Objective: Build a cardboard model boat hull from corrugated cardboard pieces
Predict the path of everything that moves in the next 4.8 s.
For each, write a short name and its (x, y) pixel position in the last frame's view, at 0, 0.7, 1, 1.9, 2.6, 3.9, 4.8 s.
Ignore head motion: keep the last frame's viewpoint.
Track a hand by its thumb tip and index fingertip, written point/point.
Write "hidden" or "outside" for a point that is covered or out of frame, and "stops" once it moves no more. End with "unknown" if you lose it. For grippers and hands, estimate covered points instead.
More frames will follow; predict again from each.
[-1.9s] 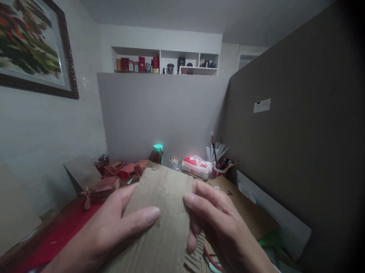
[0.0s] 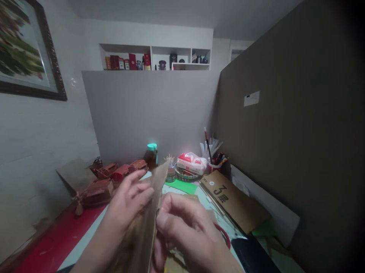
creased tan cardboard piece: (149, 224) (160, 233) (160, 229) (176, 214) (189, 224) (191, 213) (125, 166)
ribbed corrugated cardboard piece: (187, 245) (187, 245) (187, 245) hidden hidden hidden (165, 223)
right hand: (149, 208)/(156, 228) (182, 199)/(177, 199) (191, 235)/(186, 238) (192, 217)/(202, 241) (197, 221)/(197, 228) (207, 213)/(193, 198) (185, 228)/(182, 217)

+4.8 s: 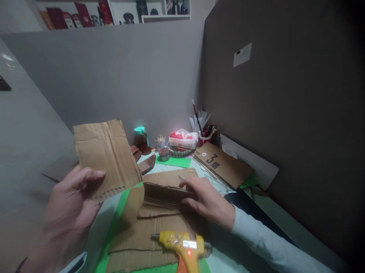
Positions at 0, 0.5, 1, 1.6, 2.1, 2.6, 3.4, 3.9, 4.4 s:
creased tan cardboard piece: (107, 159) (116, 159) (119, 159) (168, 188) (190, 187) (184, 196) (183, 203) (180, 188) (151, 210)
ribbed corrugated cardboard piece: (167, 199) (170, 199) (172, 186) (190, 199) stops
left hand: (108, 168)/(106, 160) (120, 171)/(115, 152) (123, 170)/(113, 152) (168, 180)/(163, 166) (179, 183)/(175, 170) (170, 178)/(160, 175) (163, 175)/(162, 178) (157, 184)/(162, 177) (161, 208)/(149, 192)
right hand: (185, 198)/(181, 191) (199, 203)/(183, 190) (199, 187)/(186, 178) (196, 176)/(186, 182) (200, 171)/(190, 187) (202, 170)/(197, 171) (194, 181)/(192, 188) (198, 180)/(190, 176) (182, 200)/(178, 220)

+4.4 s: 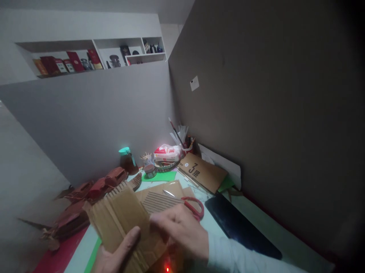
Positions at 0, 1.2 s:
creased tan cardboard piece: (125, 227) (51, 243)
red-handled scissors: (187, 203) (180, 187)
left hand: (136, 224)/(128, 212) (74, 226)/(67, 220)
right hand: (153, 212)/(152, 234) (198, 190)/(186, 181)

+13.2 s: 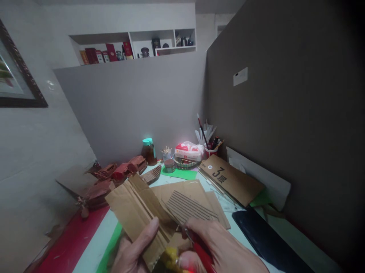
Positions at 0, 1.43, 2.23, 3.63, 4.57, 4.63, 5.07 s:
creased tan cardboard piece: (145, 220) hidden (160, 230) (159, 218) (153, 215) (153, 213) (155, 211)
red-handled scissors: (191, 239) (208, 202) (211, 209) stops
right hand: (182, 255)/(186, 244) (204, 207)/(205, 205) (174, 207)/(173, 217) (168, 202)/(166, 201) (153, 208)/(154, 199) (151, 206)/(153, 196) (149, 209)/(152, 198)

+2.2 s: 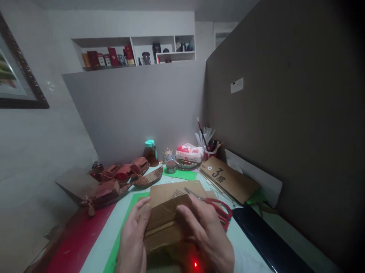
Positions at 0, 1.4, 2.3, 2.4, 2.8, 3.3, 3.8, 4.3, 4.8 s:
creased tan cardboard piece: (167, 223) (165, 213) (158, 211) (158, 210) (159, 208) (158, 219) (142, 223) (140, 218) (131, 210)
left hand: (152, 202)/(151, 198) (158, 235)/(150, 194) (158, 203)/(160, 188) (159, 200)/(160, 186) (162, 203)/(161, 187) (157, 211)/(159, 199) (148, 207)/(151, 200) (142, 207)/(144, 196) (132, 207)/(136, 199)
right hand: (179, 202)/(178, 212) (173, 198)/(171, 197) (158, 205)/(159, 197) (156, 204)/(158, 194) (154, 206)/(156, 197) (162, 227)/(160, 206) (147, 214)/(149, 209) (147, 210)/(148, 202) (138, 215)/(147, 215)

